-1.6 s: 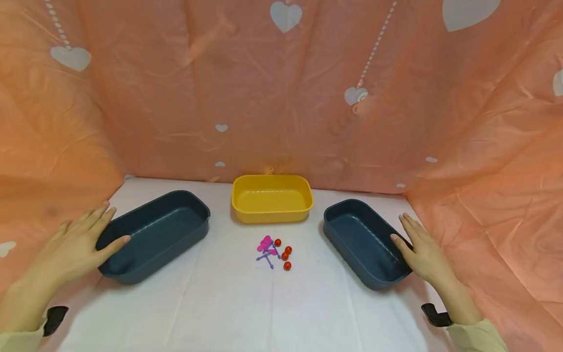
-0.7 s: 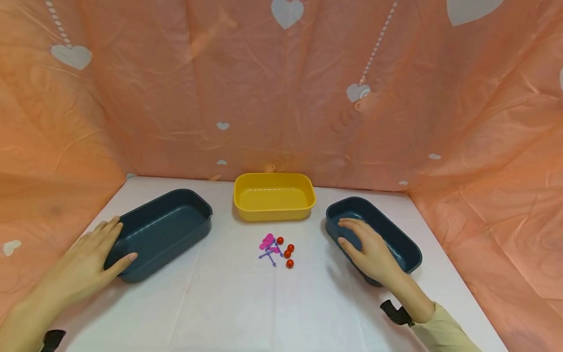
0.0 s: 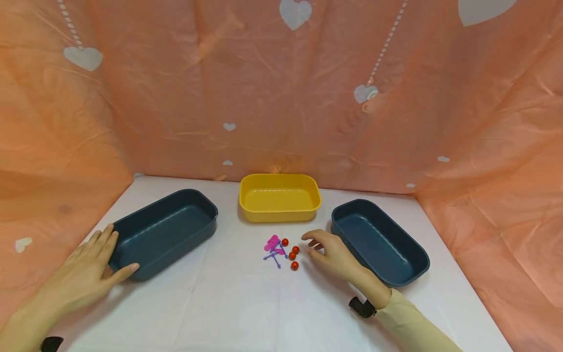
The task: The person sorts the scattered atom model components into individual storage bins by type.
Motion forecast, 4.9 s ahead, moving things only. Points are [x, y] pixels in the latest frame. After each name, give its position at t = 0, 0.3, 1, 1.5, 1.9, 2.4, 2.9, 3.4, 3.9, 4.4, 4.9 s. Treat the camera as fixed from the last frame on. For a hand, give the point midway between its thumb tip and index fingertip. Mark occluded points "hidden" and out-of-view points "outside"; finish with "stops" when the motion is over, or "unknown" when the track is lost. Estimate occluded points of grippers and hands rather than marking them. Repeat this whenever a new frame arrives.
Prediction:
small red atom ball: [296, 249] [296, 249] [296, 251] [295, 246] [282, 233] [248, 222] [211, 221] [189, 227] [184, 229] hidden hidden
right hand: [302, 245] [294, 250] [291, 252] [289, 248] [278, 235] [243, 224] [206, 223] [184, 228] [179, 229] [181, 227] [197, 222]

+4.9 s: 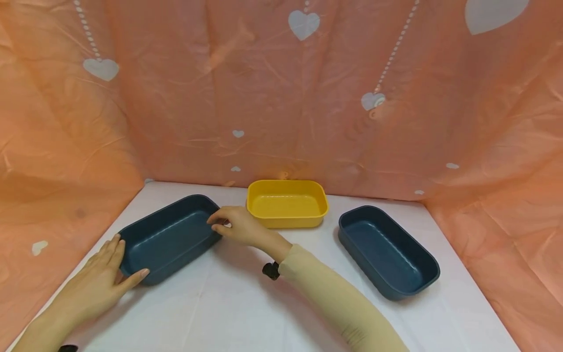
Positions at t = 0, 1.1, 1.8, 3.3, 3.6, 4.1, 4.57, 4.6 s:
small red atom ball: [302, 273] [302, 273] [302, 273] [303, 271] [299, 261] [281, 245] [259, 236] [257, 236]
right hand: [206, 226] [285, 229] [301, 266] [300, 272] [297, 262] [278, 247] [256, 239] [254, 238]

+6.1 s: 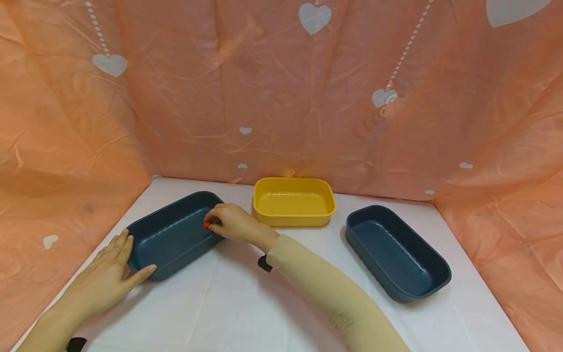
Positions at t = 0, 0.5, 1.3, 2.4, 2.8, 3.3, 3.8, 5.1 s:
small red atom ball: [208, 224] [217, 230] stops
small red atom ball: [305, 274] [305, 274] [305, 274] [305, 274] [305, 274] [305, 274] [304, 274] [297, 264]
right hand: [204, 226] [202, 224] [220, 220] [288, 229] [302, 245] [304, 265] [297, 276] [291, 268]

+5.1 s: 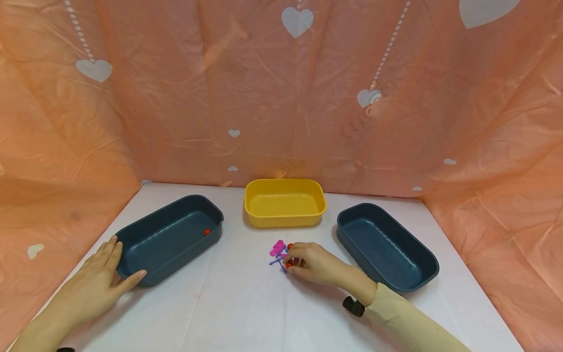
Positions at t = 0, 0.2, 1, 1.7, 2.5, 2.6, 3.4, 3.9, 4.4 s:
small red atom ball: [289, 264] [282, 259] [245, 237] [218, 225] [198, 228] [198, 228] hidden hidden hidden
right hand: [282, 268] [276, 263] [240, 239] [211, 226] [192, 227] [192, 228] [193, 228] [205, 222] [236, 217]

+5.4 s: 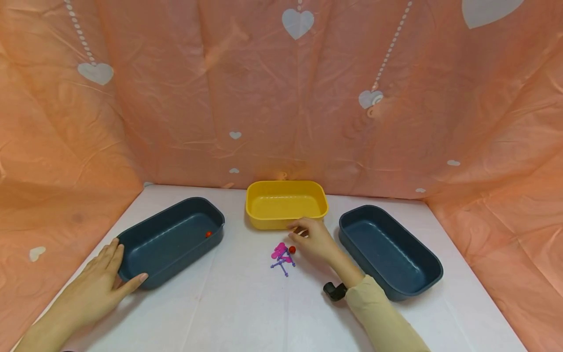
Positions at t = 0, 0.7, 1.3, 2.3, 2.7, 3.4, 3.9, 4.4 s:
small red atom ball: [292, 249] [292, 249] [291, 249] [278, 236] [259, 229] [223, 225] [202, 227] [190, 232]
right hand: [284, 233] [287, 249] [287, 251] [274, 239] [254, 232] [218, 226] [198, 228] [184, 232]

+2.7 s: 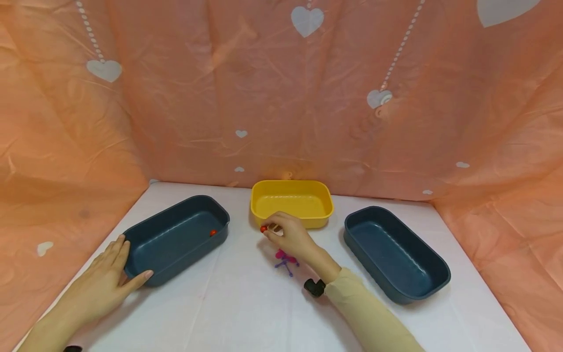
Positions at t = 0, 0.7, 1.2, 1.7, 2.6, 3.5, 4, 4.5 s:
small red atom ball: [264, 229] [228, 224] [207, 225] [196, 230] hidden hidden hidden hidden
left hand: [133, 258] [133, 259] [132, 258] [133, 258] [133, 259] [193, 229] [235, 217] [255, 207]
right hand: [259, 231] [223, 225] [203, 227] [189, 230] [203, 225] [267, 220] [283, 230] [290, 245]

